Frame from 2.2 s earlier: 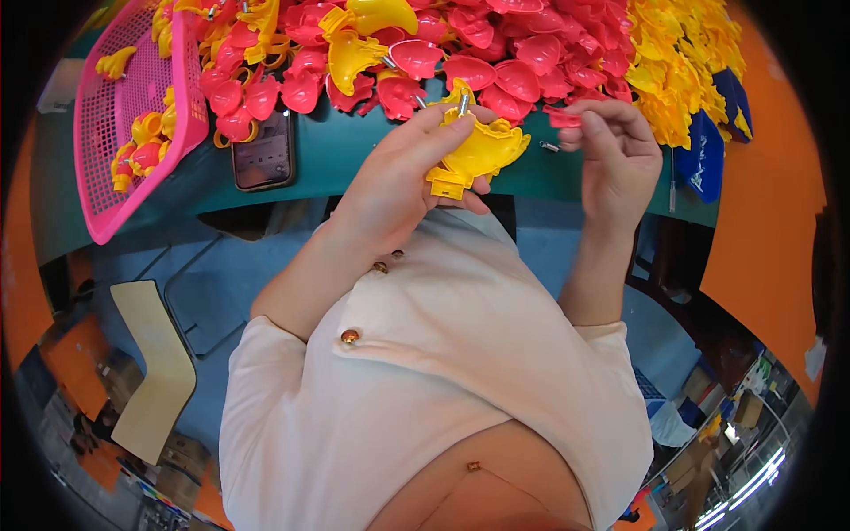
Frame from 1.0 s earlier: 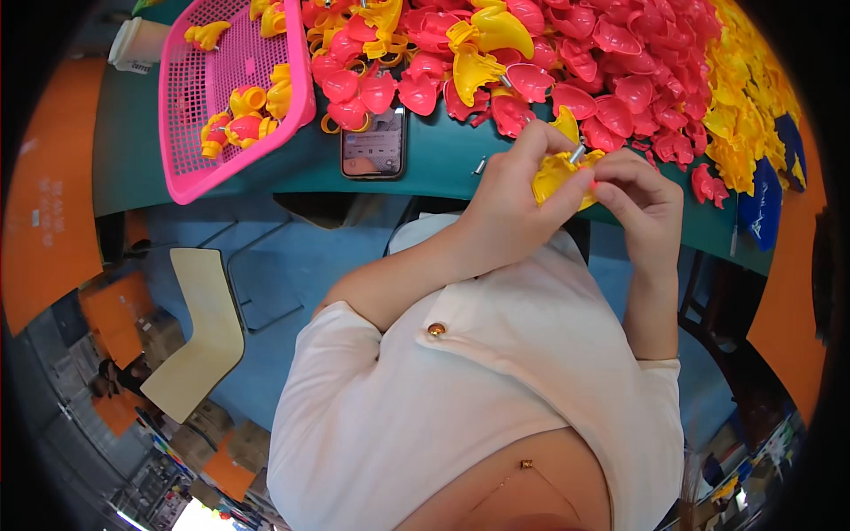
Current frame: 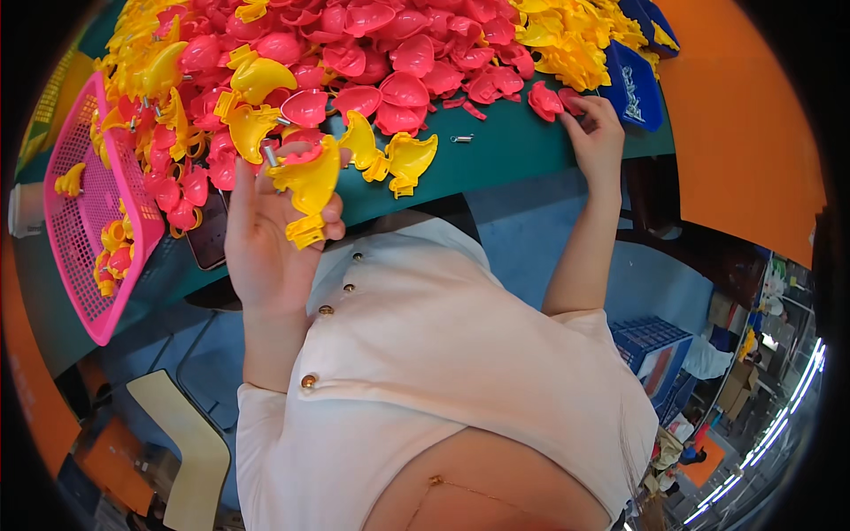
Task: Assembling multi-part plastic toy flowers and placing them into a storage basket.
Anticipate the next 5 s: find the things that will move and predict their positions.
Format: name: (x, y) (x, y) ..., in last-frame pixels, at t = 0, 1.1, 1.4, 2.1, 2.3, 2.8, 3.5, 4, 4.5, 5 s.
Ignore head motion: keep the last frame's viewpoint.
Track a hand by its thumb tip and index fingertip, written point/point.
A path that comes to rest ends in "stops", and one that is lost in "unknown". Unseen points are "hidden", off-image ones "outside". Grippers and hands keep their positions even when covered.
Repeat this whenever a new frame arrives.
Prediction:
yellow toy shell half with spring: (309, 183) (396, 167) (385, 166) (347, 163) (351, 157) (352, 167) (359, 172) (362, 158) (376, 150) (426, 160)
red oval plastic cover: (570, 101) (590, 103) (444, 155) (439, 191) (405, 156) (373, 154) (378, 163) (381, 163) (348, 154) (401, 165)
yellow toy shell half: hidden hidden hidden hidden hidden hidden hidden hidden (584, 62) (439, 104)
left hand: (230, 168)/(297, 137) (342, 142)/(393, 125) (344, 147)/(382, 125) (352, 169)/(352, 122) (296, 147)/(339, 116) (312, 149)/(346, 121) (320, 150)/(359, 132) (344, 150)/(374, 128) (316, 142)/(363, 130) (354, 159)/(411, 137)
right hand: (570, 111)/(573, 102) (586, 104)/(591, 98) (461, 155)/(451, 140) (435, 198)/(419, 157) (404, 163)/(409, 138) (363, 168)/(373, 140) (374, 185)/(375, 154) (389, 172)/(389, 145) (589, 46)/(597, 47) (476, 118)/(450, 94)

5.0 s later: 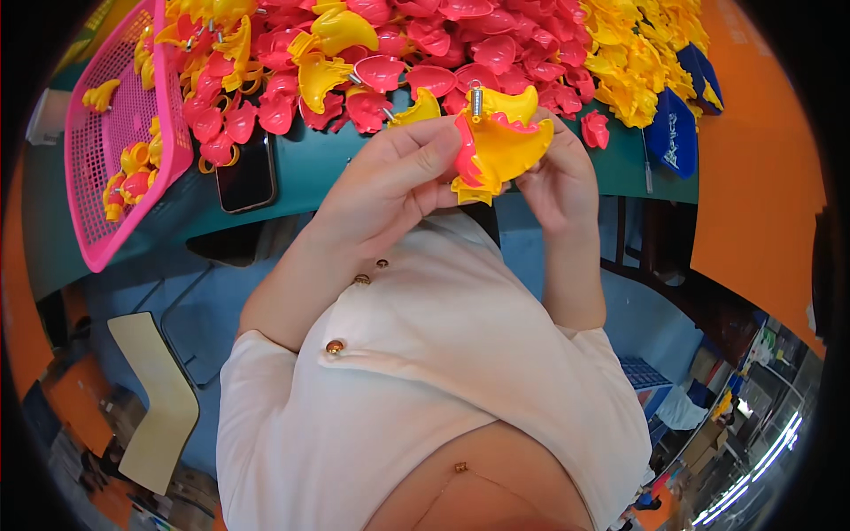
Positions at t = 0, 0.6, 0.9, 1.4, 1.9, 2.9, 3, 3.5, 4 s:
yellow toy shell half with spring: (502, 150) (464, 143) (460, 126) (456, 132) (452, 138) (445, 150) (447, 149) (436, 131) (443, 136)
small red ridged strip: (511, 122) (478, 114) (459, 87) hidden hidden hidden hidden hidden hidden
red oval plastic cover: (466, 150) (431, 144) (434, 130) (442, 124) (450, 118) (454, 117) (456, 115) (460, 123) (466, 134)
yellow toy shell half: (510, 104) (437, 99) (529, 114) (513, 121) (515, 112) (516, 111) (506, 114) (490, 116) (500, 135)
left hand: (438, 129)/(488, 125) (414, 121)/(454, 125) (408, 101)/(447, 100) unknown
right hand: (543, 125)/(521, 97) (482, 153)/(474, 89) (505, 188)/(542, 80) (479, 181)/(530, 79) (494, 164)/(537, 84) (494, 165)/(535, 83) (487, 163)/(526, 77) (472, 178)/(494, 98) (478, 179)/(500, 98)

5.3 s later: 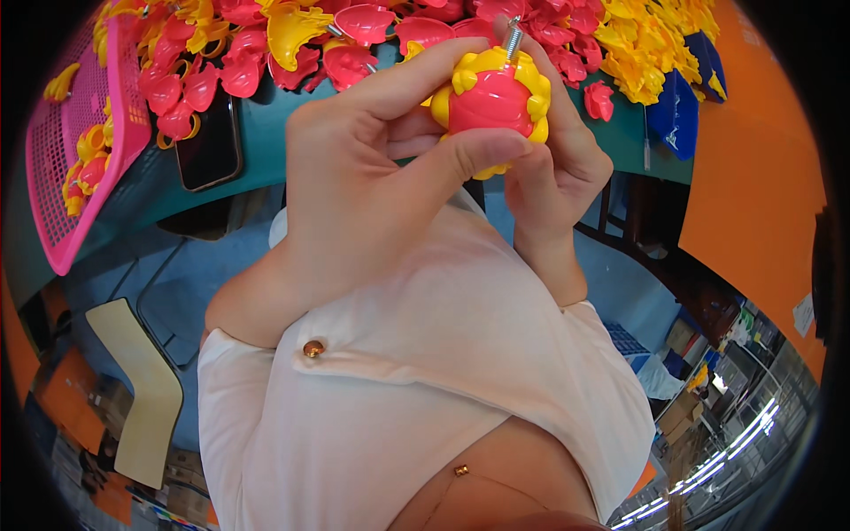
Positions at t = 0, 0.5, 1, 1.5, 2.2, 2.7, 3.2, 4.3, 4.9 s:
yellow toy shell half with spring: (449, 101) (449, 77) (438, 78) (486, 89) (476, 100) (464, 95) (462, 107) (473, 77) (445, 106)
red oval plastic cover: (490, 106) (468, 81) (450, 68) (459, 62) (472, 65) (482, 76) (488, 106) (503, 105) (421, 132)
yellow toy shell half: (534, 101) (510, 87) (491, 77) (569, 71) (558, 84) (538, 89) (527, 106) (497, 147) (449, 145)
left hand: (503, 146)/(487, 48) (470, 88)/(458, 37) (460, 75)/(457, 40) (450, 62)/(452, 29) (469, 68)/(468, 26) (492, 93)/(475, 25) (505, 168)/(484, 30) (436, 161)/(449, 74) (412, 156)/(454, 78)
right hand: (531, 159)/(527, 43) (466, 148)/(514, 38) (462, 157)/(504, 48) (575, 152)/(592, 54) (557, 182)/(591, 61) (520, 176)/(564, 54) (529, 183)/(556, 67) (544, 153)/(508, 59) (441, 193)/(450, 77)

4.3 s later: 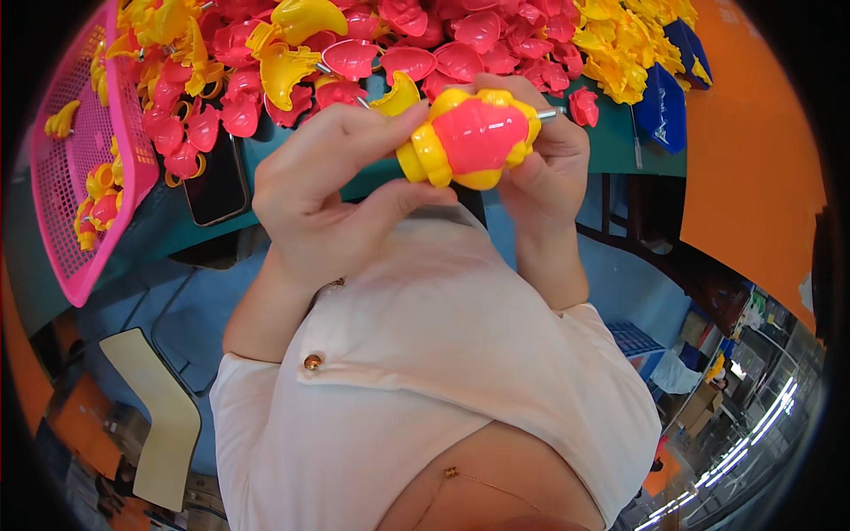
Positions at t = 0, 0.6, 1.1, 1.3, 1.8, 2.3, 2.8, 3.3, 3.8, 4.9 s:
yellow toy shell half with spring: (454, 106) (429, 137) (406, 137) (396, 124) (34, 198) (76, 192) stops
red oval plastic cover: (479, 135) (413, 167) (389, 160) (350, 153) (30, 227) (84, 228) stops
yellow toy shell half: (478, 175) (438, 177) (408, 176) (399, 162) (41, 205) (83, 191) stops
yellow toy shell half with spring: (396, 96) (396, 96) (396, 96) (396, 96) (396, 96) (393, 113) (409, 112) (325, 173) (321, 169) (353, 134)
red oval plastic cover: hidden hidden (441, 89) (441, 89) (441, 89) hidden hidden hidden (362, 105) (391, 109)
small metal spring: hidden hidden hidden hidden (317, 168) (317, 168) (323, 131) stops
left hand: (427, 189)/(429, 109) (405, 185)/(434, 113) (387, 186)/(402, 113) (408, 196)/(367, 95) (52, 196)/(25, 221) (252, 134)/(239, 125) (338, 136)/(322, 120) (309, 153)/(334, 131) (340, 150)/(339, 144) (306, 116)/(348, 81)
right hand: (524, 174)/(485, 86) (432, 220)/(431, 111) (421, 172)/(410, 107) (443, 159)/(417, 101) (553, 83)/(551, 24) (393, 116)/(395, 93) (410, 94)/(416, 80) (384, 123)/(377, 99) (391, 129)/(399, 109) (438, 111)/(423, 100)

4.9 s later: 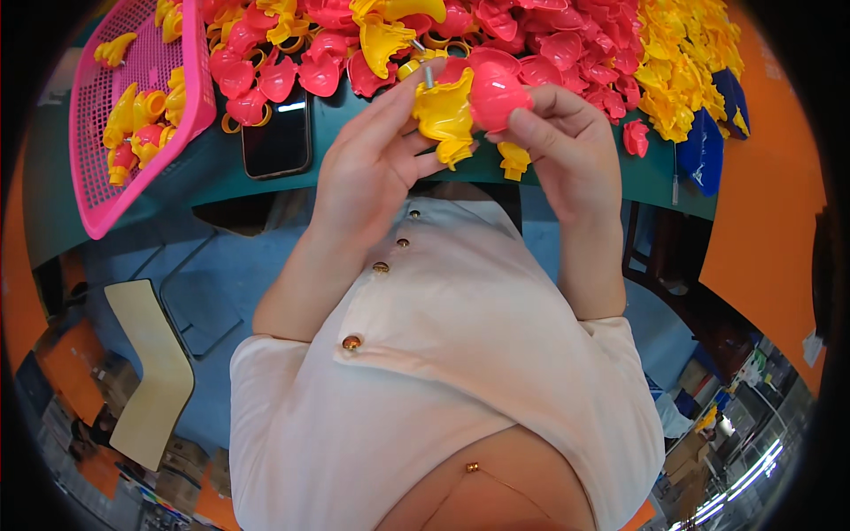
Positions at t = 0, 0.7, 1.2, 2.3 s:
yellow toy shell half with spring: (445, 114) (477, 109) (485, 108) (536, 156)
red oval plastic cover: (498, 97) (478, 110) (479, 114) (515, 151)
left hand: (397, 87)/(436, 66) (432, 78)/(469, 70) (445, 74)/(480, 70) (492, 128)/(516, 139)
right hand: (525, 111)/(511, 99) (489, 144)/(489, 123) (487, 145)/(488, 125) (580, 122)/(586, 118)

